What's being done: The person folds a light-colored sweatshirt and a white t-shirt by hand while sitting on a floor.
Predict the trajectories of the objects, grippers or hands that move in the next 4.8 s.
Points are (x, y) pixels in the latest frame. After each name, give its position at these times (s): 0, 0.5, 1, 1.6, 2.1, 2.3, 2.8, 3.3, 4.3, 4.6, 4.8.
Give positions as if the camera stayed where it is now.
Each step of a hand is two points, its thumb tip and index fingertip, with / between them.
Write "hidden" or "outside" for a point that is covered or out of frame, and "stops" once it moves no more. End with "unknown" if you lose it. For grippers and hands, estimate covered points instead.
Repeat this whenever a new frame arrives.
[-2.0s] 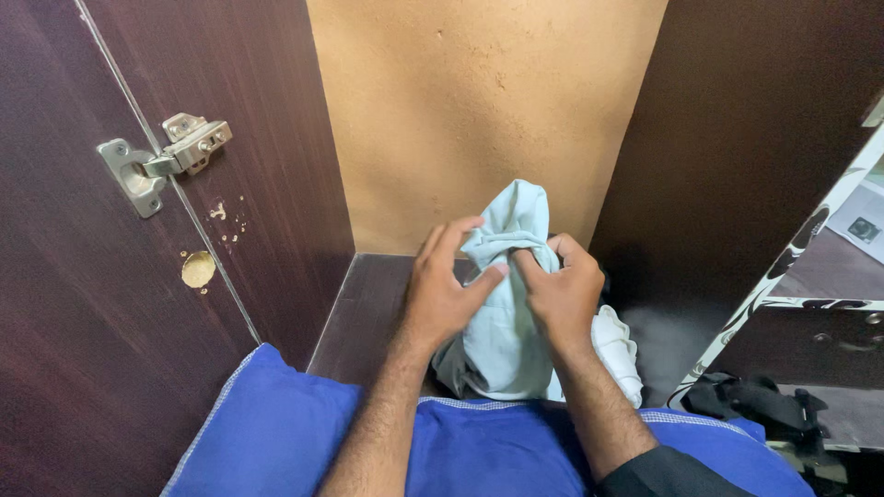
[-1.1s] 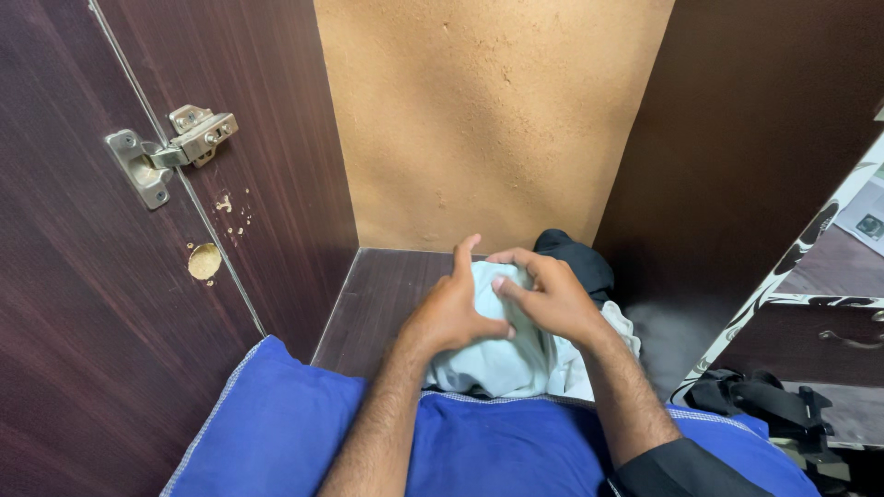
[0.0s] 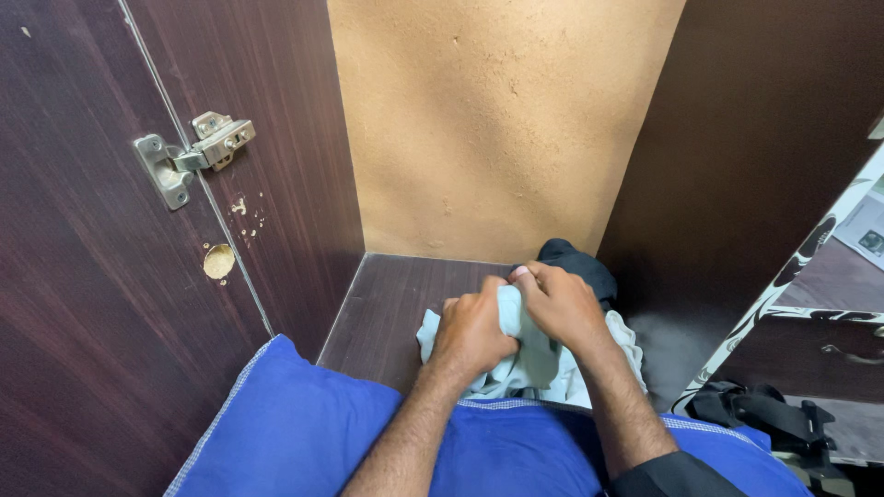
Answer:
left hand: (509, 338)/(503, 285) (497, 341)/(477, 262) (495, 340)/(495, 270) (486, 339)/(462, 269) (485, 361)/(488, 270) (490, 338)/(493, 270) (486, 337)/(475, 307) (480, 349)/(467, 289) (485, 327)/(478, 300) (489, 353)/(467, 296) (496, 353)/(477, 282)
right hand: (523, 277)/(520, 284) (498, 324)/(489, 284) (504, 292)/(497, 291) (503, 361)/(472, 285) (513, 322)/(499, 275) (518, 315)/(506, 279) (511, 331)/(496, 282) (502, 339)/(481, 288) (500, 318)/(502, 273) (505, 367)/(474, 288) (498, 354)/(490, 289)

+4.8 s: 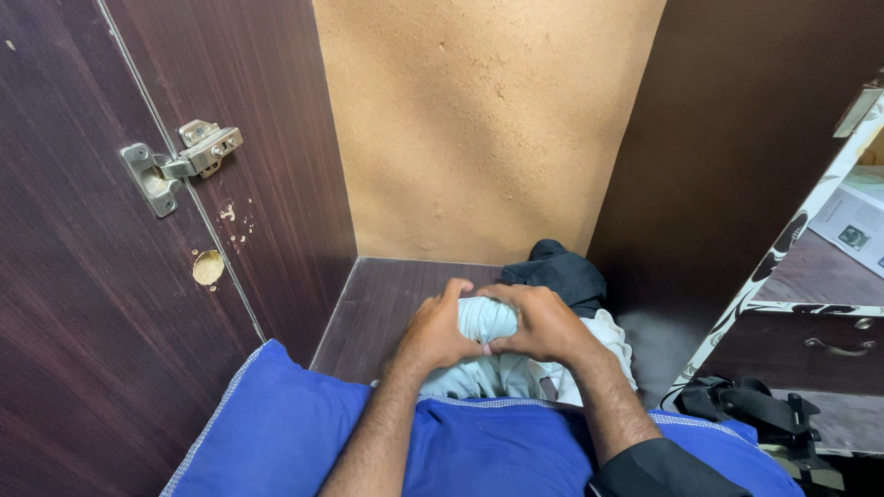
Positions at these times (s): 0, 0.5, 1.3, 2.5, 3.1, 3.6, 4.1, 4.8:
pale mint-blue shirt: (485, 335) (507, 328) (488, 336) (484, 303) (493, 313) (500, 303) (493, 312) (499, 316)
left hand: (486, 354)/(466, 285) (500, 351)/(484, 258) (495, 347)/(471, 301) (500, 326)/(429, 251) (495, 341)/(454, 250) (509, 314)/(463, 256) (493, 302)/(465, 261) (512, 328)/(476, 263)
right hand: (487, 354)/(478, 291) (491, 298)/(509, 278) (490, 359)/(476, 283) (501, 287)/(501, 282) (482, 312)/(495, 270) (514, 272)/(507, 270) (513, 273)/(498, 297) (488, 296)/(503, 275)

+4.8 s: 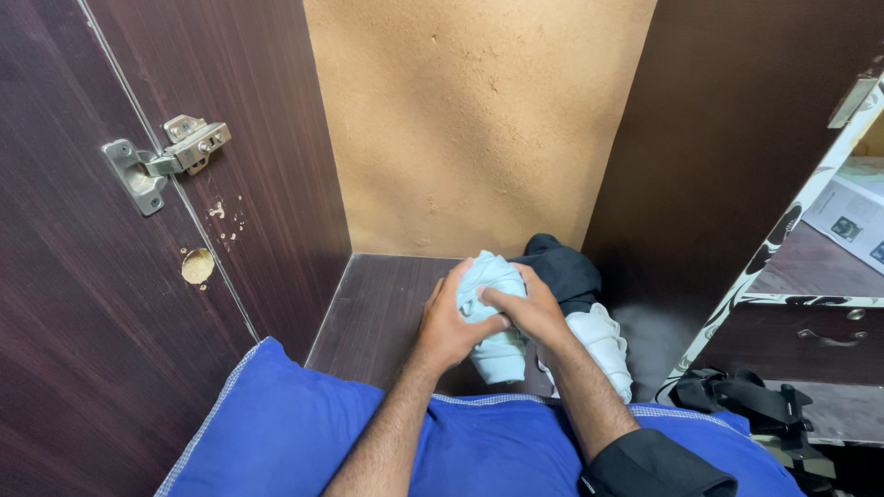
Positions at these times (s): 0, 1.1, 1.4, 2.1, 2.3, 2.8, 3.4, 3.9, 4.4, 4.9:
pale mint-blue shirt: (493, 312) (484, 311) (486, 308) (509, 264) (506, 258) (509, 260) (563, 302) stops
left hand: (506, 324)/(469, 259) (472, 291)/(470, 277) (490, 292)/(473, 272) (499, 279)/(492, 244) (502, 275)/(491, 237) (509, 280)/(495, 240) (651, 328)/(652, 299) outside unknown
right hand: (482, 292)/(497, 271) (498, 284)/(491, 269) (495, 308)/(494, 270) (504, 274)/(515, 242) (506, 271)/(512, 238) (524, 281)/(529, 241) (685, 337)/(690, 283) outside unknown

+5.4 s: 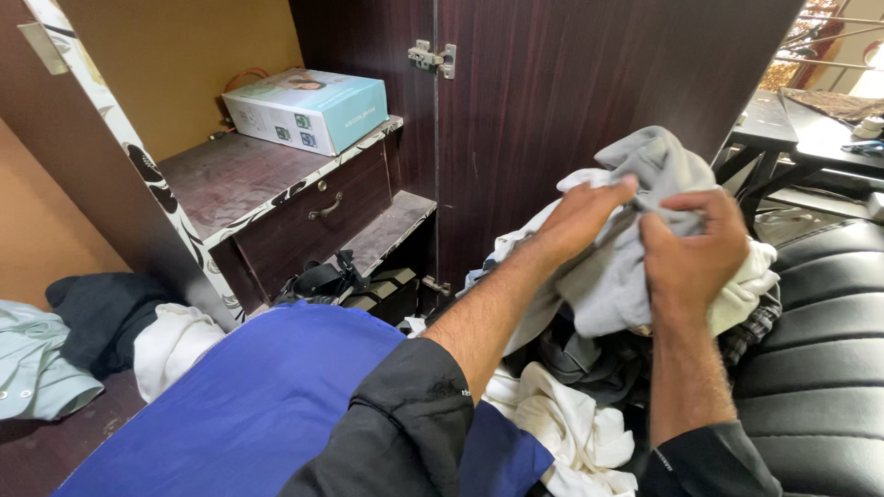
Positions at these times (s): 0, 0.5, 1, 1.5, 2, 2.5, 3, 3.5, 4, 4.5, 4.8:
light grey sweatshirt: (633, 228) (623, 241) (620, 247) (604, 221) (398, 186) outside outside outside outside outside outside
left hand: (628, 184)/(621, 195) (625, 204)/(612, 204) (601, 183)/(611, 198) (542, 144)/(605, 182) (348, 129)/(402, 126) outside outside outside outside outside outside
right hand: (657, 214)/(668, 211) (667, 244)/(676, 207) (655, 269)/(698, 210) (631, 212)/(653, 190) (454, 257)/(396, 148) outside outside (25, 426)/outside outside outside outside

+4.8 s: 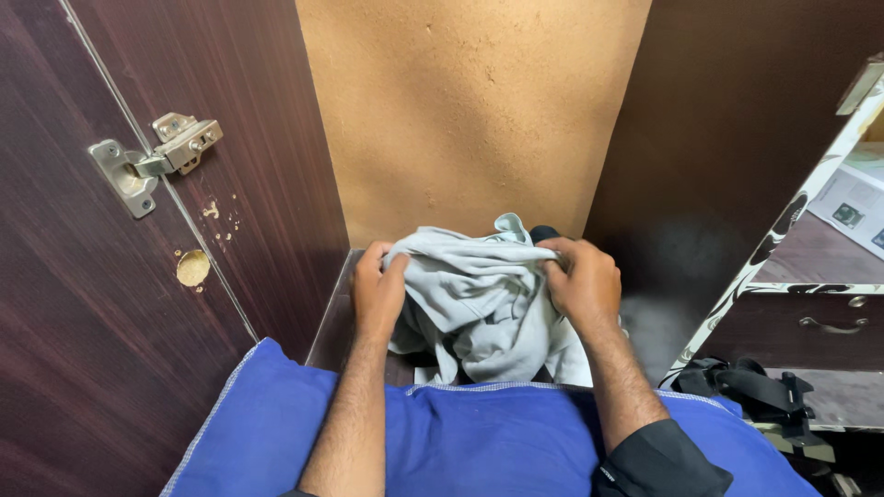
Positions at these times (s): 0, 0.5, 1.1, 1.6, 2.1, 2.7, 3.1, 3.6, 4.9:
light grey sweatshirt: (477, 300) (507, 312) (499, 332) (456, 316) (459, 315) (455, 310) (453, 314) (457, 319) (489, 310)
left hand: (404, 257)/(399, 255) (413, 259)/(415, 264) (458, 303)/(483, 278) (403, 250)/(421, 244) (386, 249)/(400, 246) stops
right hand: (543, 265)/(542, 249) (582, 246)/(571, 247) (514, 266)/(502, 278) (489, 339)/(481, 273) (478, 266)/(492, 222) (460, 259)/(475, 222) (474, 245)/(491, 212) (501, 226)/(519, 196) (552, 261)/(558, 243)

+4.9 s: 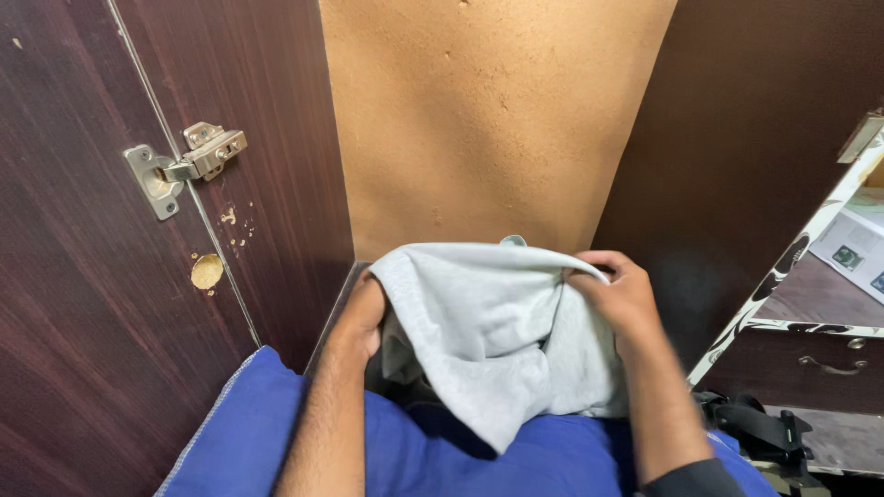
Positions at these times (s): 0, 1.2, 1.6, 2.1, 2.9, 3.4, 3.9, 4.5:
light grey sweatshirt: (495, 329) (504, 315) (493, 316) (543, 319) (490, 310) (473, 322) (497, 315) (506, 330)
left hand: (398, 263)/(413, 263) (392, 281)/(385, 273) (398, 251)/(393, 211) (530, 380)/(536, 307) (398, 256)/(398, 247) (394, 257)/(385, 256) (382, 277)/(382, 260) (421, 309)/(424, 292)
right hand: (559, 284)/(566, 266) (629, 245)/(624, 236) (537, 303)/(526, 265) (554, 287)/(556, 264) (573, 280)/(575, 252) (512, 344)/(529, 315) (580, 272)/(565, 251) (608, 259)/(598, 253)

